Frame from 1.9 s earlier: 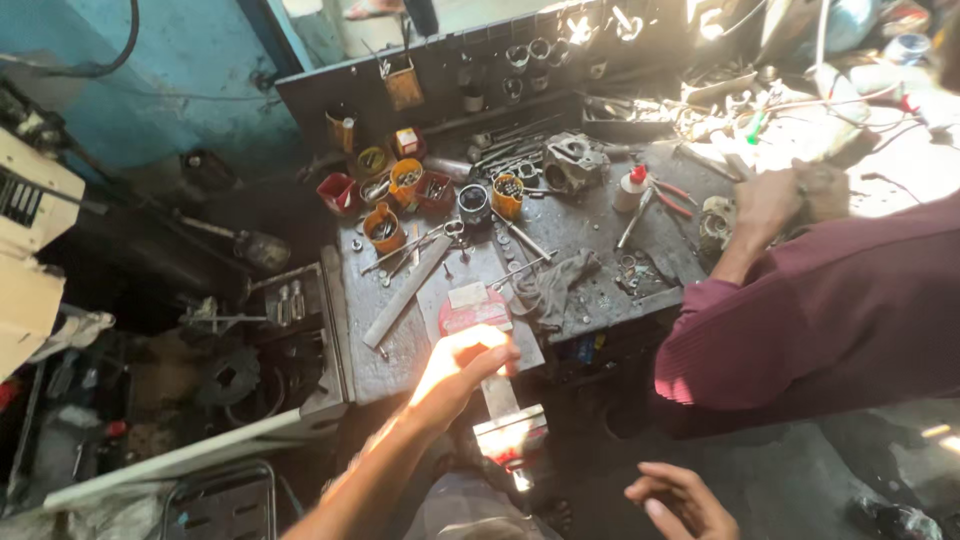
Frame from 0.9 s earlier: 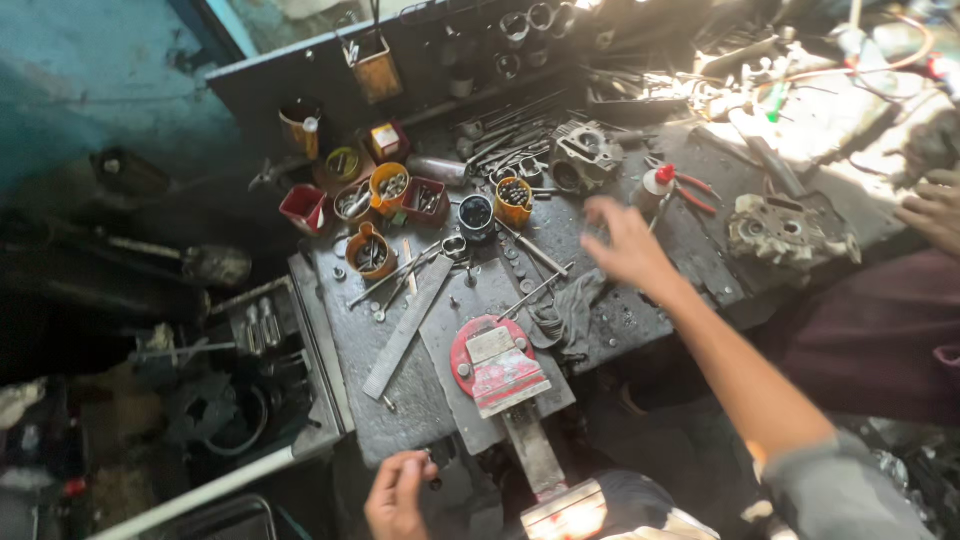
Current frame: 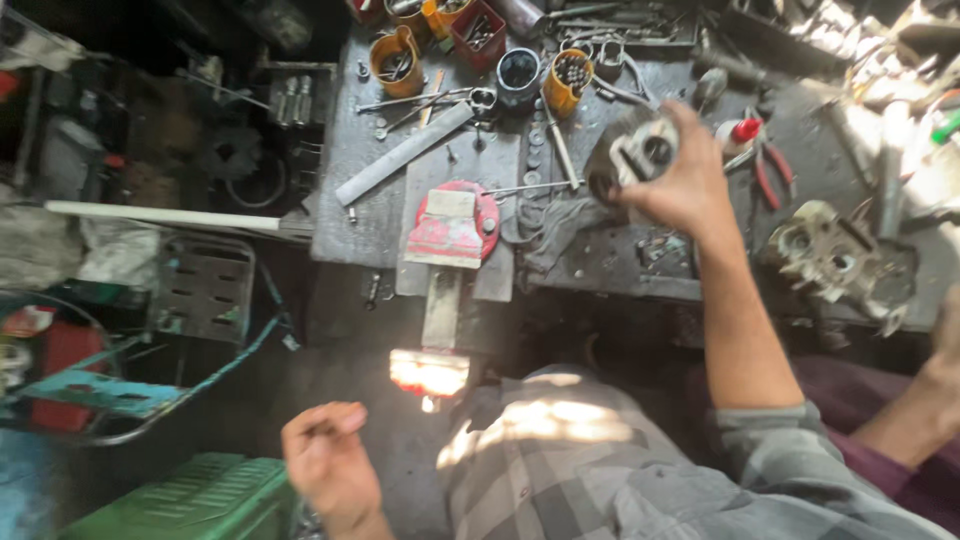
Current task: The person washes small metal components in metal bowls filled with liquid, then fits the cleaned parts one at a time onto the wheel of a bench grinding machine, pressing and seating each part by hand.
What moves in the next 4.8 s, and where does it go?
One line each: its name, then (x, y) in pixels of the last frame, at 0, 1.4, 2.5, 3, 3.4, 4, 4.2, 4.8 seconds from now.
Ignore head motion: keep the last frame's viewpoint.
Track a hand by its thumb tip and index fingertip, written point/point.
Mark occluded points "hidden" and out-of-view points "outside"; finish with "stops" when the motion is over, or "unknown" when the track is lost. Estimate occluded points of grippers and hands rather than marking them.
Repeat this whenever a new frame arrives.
finned metal cylinder head: (633, 159) (626, 229) (626, 229) (626, 229) hidden hidden hidden hidden
small steel engine valve: hidden hidden (483, 305) (384, 428) (390, 487) outside outside hidden
small steel engine valve: hidden hidden (562, 265) (426, 372) (405, 403) outside outside hidden
left hand: (320, 448)/(323, 415) (614, 279)/(611, 269) (478, 298)/(475, 265) (378, 432)/(359, 411) (368, 490)/(361, 473) outside outside outside
right hand: (619, 198)/(670, 108) (708, 213)/(716, 192) (573, 251)/(565, 233) (429, 368)/(413, 341) (409, 403)/(383, 392) outside outside outside

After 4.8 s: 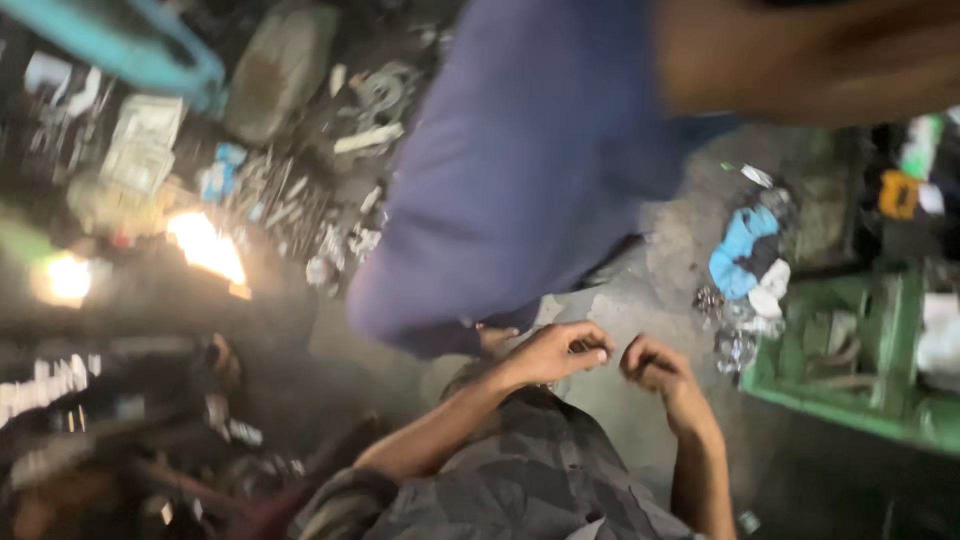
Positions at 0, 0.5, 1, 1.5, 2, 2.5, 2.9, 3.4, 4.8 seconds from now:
left hand: (600, 357)/(610, 347) (549, 395)/(566, 393) (476, 158)/(494, 140) (467, 81)/(461, 88) (430, 11)/(433, 20) outside outside outside outside
right hand: (642, 378)/(634, 370) (621, 444)/(621, 452) (554, 362)/(552, 370) (554, 201)/(552, 212) outside outside outside outside outside

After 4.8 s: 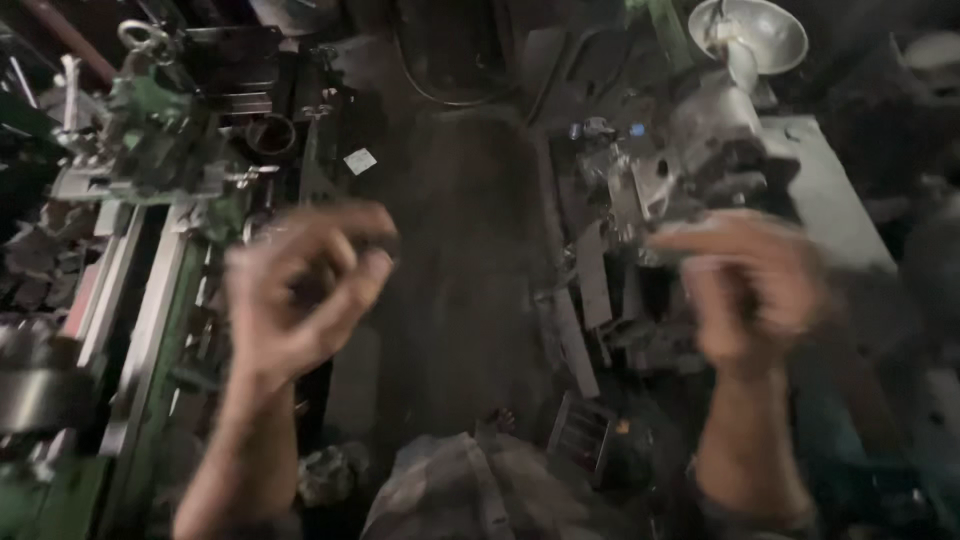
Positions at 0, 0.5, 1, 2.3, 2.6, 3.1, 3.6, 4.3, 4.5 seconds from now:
small steel engine valve: hidden (526, 235) (551, 91) hidden hidden hidden hidden hidden hidden
left hand: (366, 287)/(371, 289) (435, 250)/(439, 240) (516, 89)/(525, 90) outside outside (709, 15)/(709, 20) (714, 20)/(714, 26) (696, 16)/(710, 26) outside
right hand: (672, 293)/(674, 306) (516, 232)/(510, 229) (551, 93)/(556, 86) outside (712, 16)/(722, 13) (680, 29)/(685, 29) (650, 36)/(653, 40) (648, 24)/(652, 29) (643, 29)/(647, 34)

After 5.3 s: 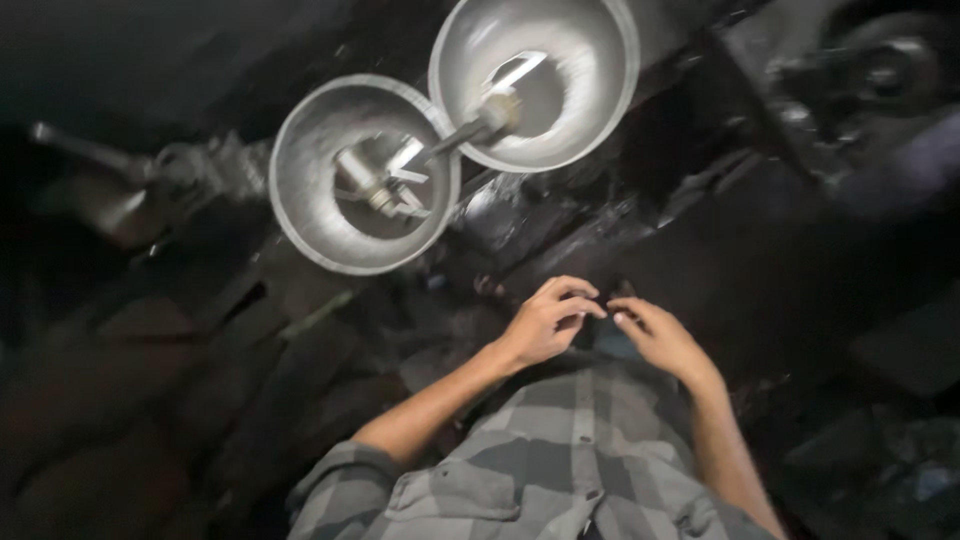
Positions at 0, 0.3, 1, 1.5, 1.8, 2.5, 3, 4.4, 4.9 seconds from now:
left hand: (575, 317)/(597, 311) (711, 318)/(720, 322) outside outside outside outside outside outside outside
right hand: (617, 319)/(612, 305) (711, 351)/(710, 335) outside/(946, 393) outside outside outside outside unknown

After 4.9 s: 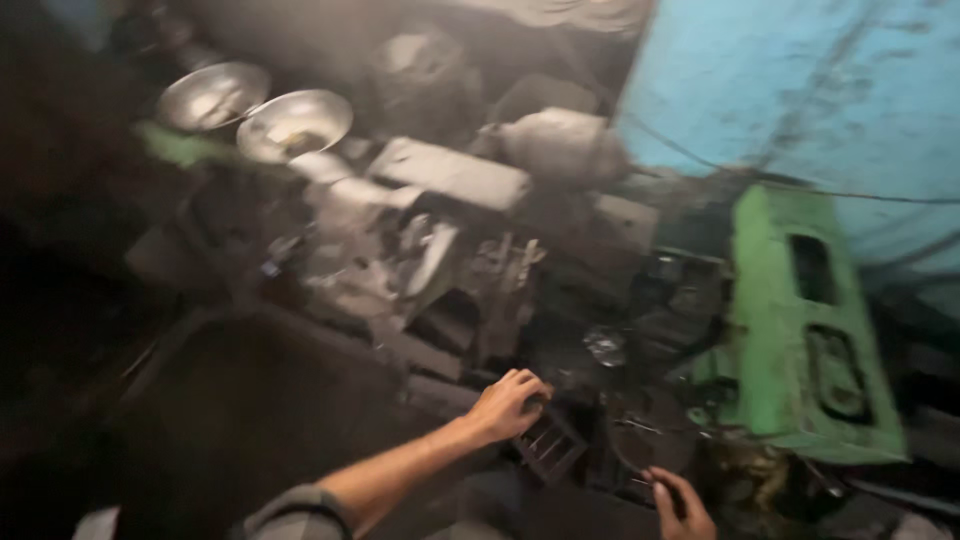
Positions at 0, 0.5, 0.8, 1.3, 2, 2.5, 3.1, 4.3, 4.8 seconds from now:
small steel engine valve: hidden hidden (217, 437) (102, 396) hidden hidden (145, 172) hidden hidden
left hand: (536, 411)/(545, 396) (353, 451)/(350, 438) (236, 427)/(228, 417) (114, 388)/(112, 380) (163, 237)/(173, 225) (178, 207)/(186, 201) (141, 169)/(151, 168) (150, 126)/(155, 121) unknown
right hand: (651, 464)/(650, 456) (418, 442)/(413, 442) (290, 423)/(289, 421) (213, 385)/(223, 378) (201, 230)/(203, 232) (194, 155)/(197, 150) (248, 150)/(252, 144) (204, 119)/(203, 115) (186, 124)/(189, 112)

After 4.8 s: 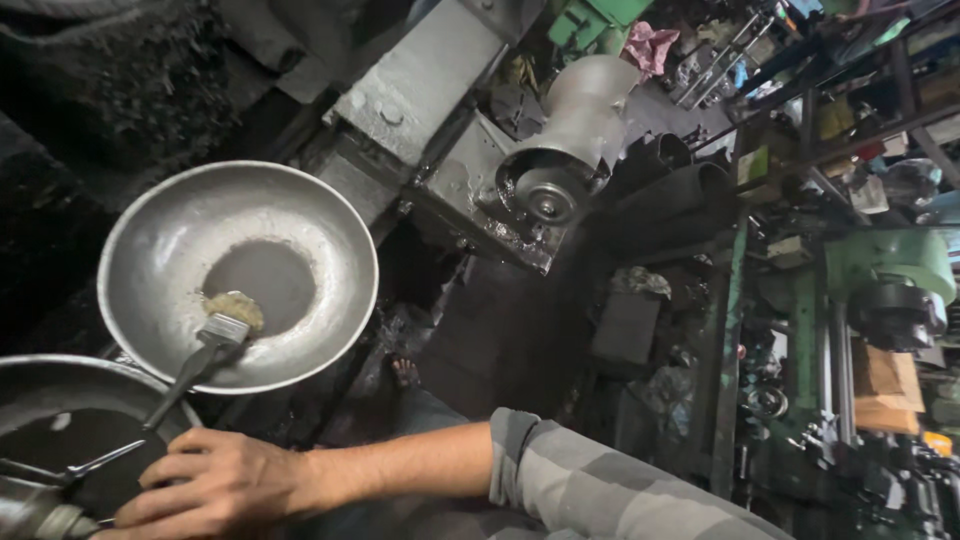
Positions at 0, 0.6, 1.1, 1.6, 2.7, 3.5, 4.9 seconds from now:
small steel engine valve: hidden hidden hidden (156, 510) (579, 468) (575, 342) (544, 253)
right hand: (157, 535)/(106, 538) (266, 522)/(204, 534) (276, 504)/(248, 511) (316, 512)/(292, 510) (613, 463)/(612, 440) (602, 344)/(605, 336) (554, 242)/(550, 235)

